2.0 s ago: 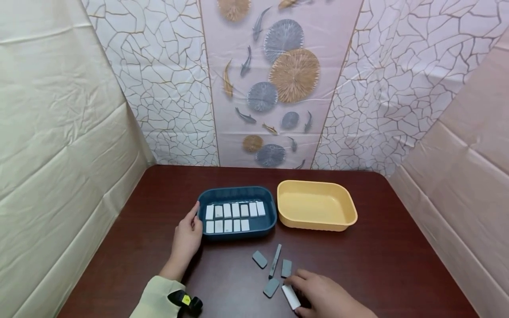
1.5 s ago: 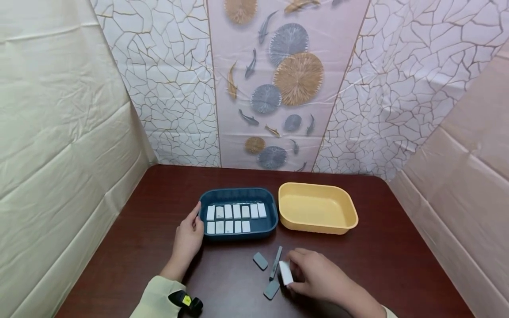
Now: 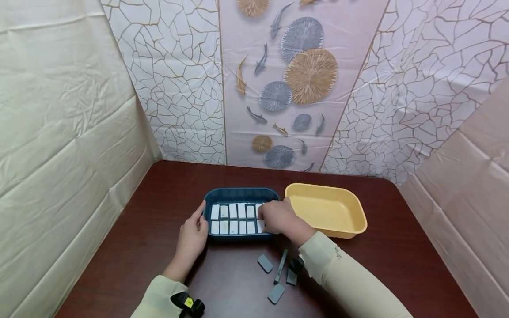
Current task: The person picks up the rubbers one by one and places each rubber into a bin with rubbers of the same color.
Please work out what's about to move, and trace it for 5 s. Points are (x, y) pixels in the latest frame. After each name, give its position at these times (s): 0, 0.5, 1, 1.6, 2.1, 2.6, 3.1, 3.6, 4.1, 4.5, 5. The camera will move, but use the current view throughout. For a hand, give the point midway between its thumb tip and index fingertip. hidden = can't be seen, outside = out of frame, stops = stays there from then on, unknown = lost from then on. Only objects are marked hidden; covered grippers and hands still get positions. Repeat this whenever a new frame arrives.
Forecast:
gray eraser: (285, 256) (285, 256) (285, 256) (280, 260) (283, 260) (316, 258) (325, 267) (326, 270) (325, 270) (321, 254) (293, 211)
yellow plastic bin: (325, 210) (325, 210) (325, 210) (325, 210) (325, 210) (325, 210) (320, 214) (318, 218) stops
dark blue plastic bin: (243, 214) (243, 214) (243, 214) (227, 212) stops
left hand: (211, 207) (210, 207) (210, 207) (199, 205) (277, 210) (295, 224) (293, 230) (289, 233) (287, 232) stops
right hand: (266, 225) (265, 217) (298, 230) (286, 260) (285, 262) (318, 257) (329, 265) (330, 270) (328, 272) (325, 254) (297, 215)

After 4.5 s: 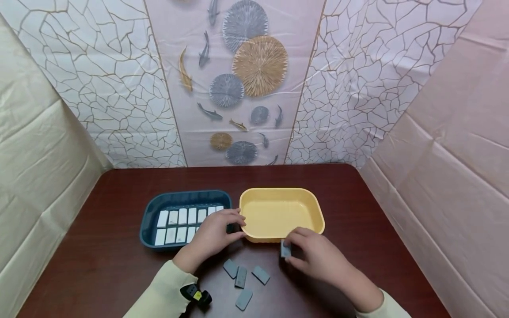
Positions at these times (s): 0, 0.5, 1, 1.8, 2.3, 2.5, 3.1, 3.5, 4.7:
gray eraser: (285, 250) (256, 210) (251, 209) stops
gray eraser: (261, 275) (261, 275) (261, 275) (261, 275) (261, 275) (261, 275) (260, 276) (259, 276) (266, 208)
right hand: (290, 250) (262, 212) (257, 210) (257, 210) (266, 248) (266, 275) (266, 280) (264, 278) (269, 209)

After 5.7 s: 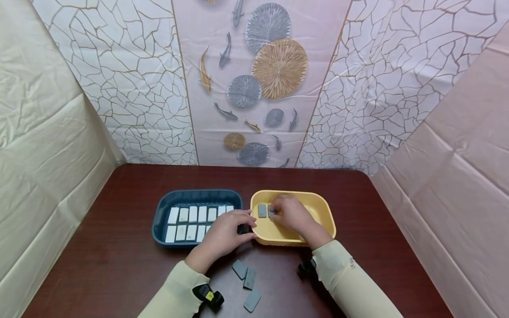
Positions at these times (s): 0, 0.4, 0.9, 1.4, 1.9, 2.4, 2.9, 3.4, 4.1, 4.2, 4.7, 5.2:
gray eraser: (250, 278) (250, 278) (250, 278) (250, 278) (250, 278) (256, 271) (276, 245) (288, 217) (282, 212) stops
right hand: (276, 214) (277, 214) (275, 222) (258, 273) (253, 278) (259, 269) (279, 243) (291, 217) (287, 212) (286, 211) (285, 213) (283, 220)

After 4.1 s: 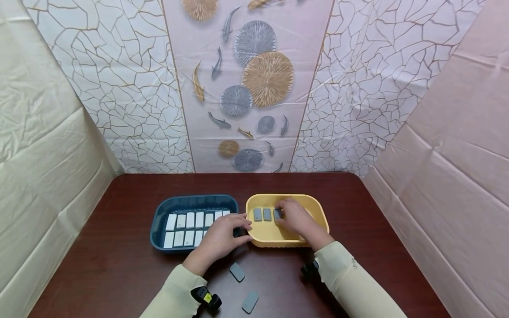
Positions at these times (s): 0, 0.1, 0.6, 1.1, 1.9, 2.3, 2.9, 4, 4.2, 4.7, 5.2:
gray eraser: (237, 272) (237, 272) (237, 272) (237, 272) (236, 276) (237, 277) (257, 255) (288, 216) stops
right hand: (282, 214) (281, 214) (280, 216) (278, 221) (241, 277) (240, 276) (259, 255) (291, 217) stops

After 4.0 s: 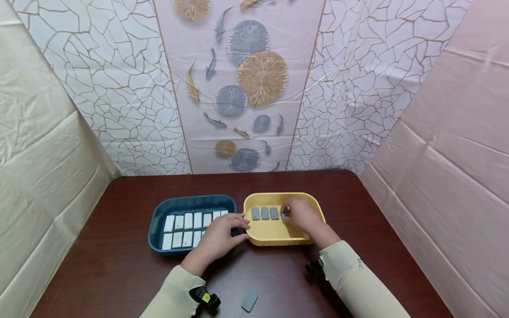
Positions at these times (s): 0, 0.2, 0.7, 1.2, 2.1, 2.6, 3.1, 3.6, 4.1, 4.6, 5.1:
gray eraser: (250, 300) (250, 300) (250, 300) (250, 300) (250, 300) (249, 301) (264, 260) (292, 210) stops
right hand: (289, 216) (288, 215) (287, 215) (286, 216) (251, 295) (251, 301) (268, 259) (295, 211) stops

